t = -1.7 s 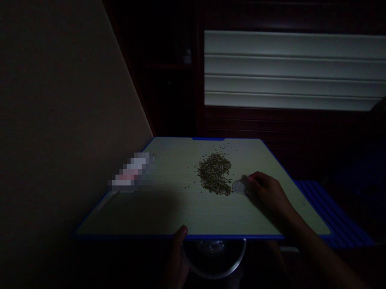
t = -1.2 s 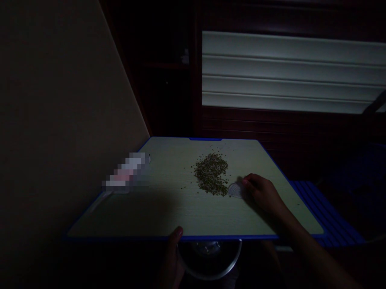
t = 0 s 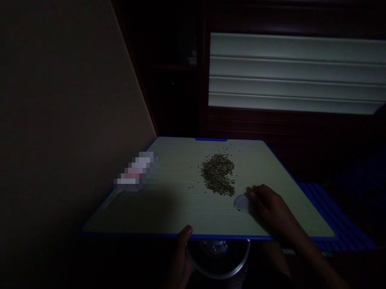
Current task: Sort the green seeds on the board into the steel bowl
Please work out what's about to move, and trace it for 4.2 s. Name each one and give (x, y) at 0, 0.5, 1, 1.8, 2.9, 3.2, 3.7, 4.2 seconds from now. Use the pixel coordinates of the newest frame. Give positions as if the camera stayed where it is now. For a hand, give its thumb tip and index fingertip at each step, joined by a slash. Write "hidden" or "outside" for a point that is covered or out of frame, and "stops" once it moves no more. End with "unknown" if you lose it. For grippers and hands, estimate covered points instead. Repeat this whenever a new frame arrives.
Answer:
clear plastic protractor: (242, 204) (238, 210) (233, 215) (218, 223) (238, 179) (242, 170) (244, 176) (244, 181)
right hand: (252, 194)/(251, 199) (247, 200)/(246, 205) (241, 204)/(240, 208) (226, 211)/(227, 214) unknown

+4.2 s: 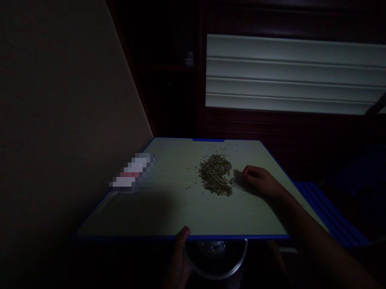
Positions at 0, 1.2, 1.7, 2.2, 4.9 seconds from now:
clear plastic protractor: (241, 181) (239, 188) (239, 189) (243, 196) (224, 222)
right hand: (245, 179)/(245, 180) (242, 186)/(243, 186) (244, 184)/(246, 185) (246, 192)/(249, 192) (224, 217)/(225, 214)

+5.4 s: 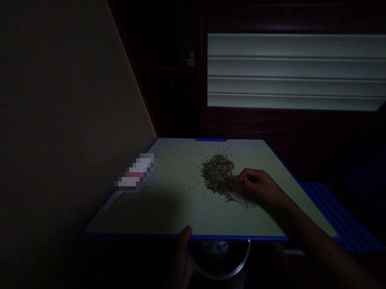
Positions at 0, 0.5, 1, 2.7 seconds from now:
clear plastic protractor: (238, 193) (239, 199) (242, 202) (237, 226)
right hand: (240, 182)/(239, 186) (236, 190)/(237, 193) (239, 193)/(244, 195) (233, 216)/(233, 216)

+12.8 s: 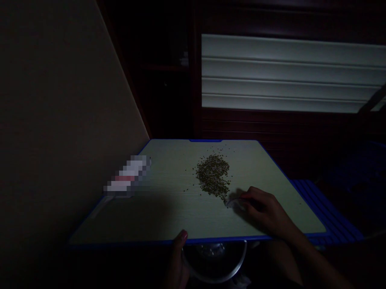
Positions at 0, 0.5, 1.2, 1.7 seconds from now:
clear plastic protractor: (236, 205) (233, 212) (230, 225) (230, 228)
right hand: (244, 205)/(239, 203) (243, 214)/(237, 210) (240, 227)/(229, 217) (240, 231)/(229, 221)

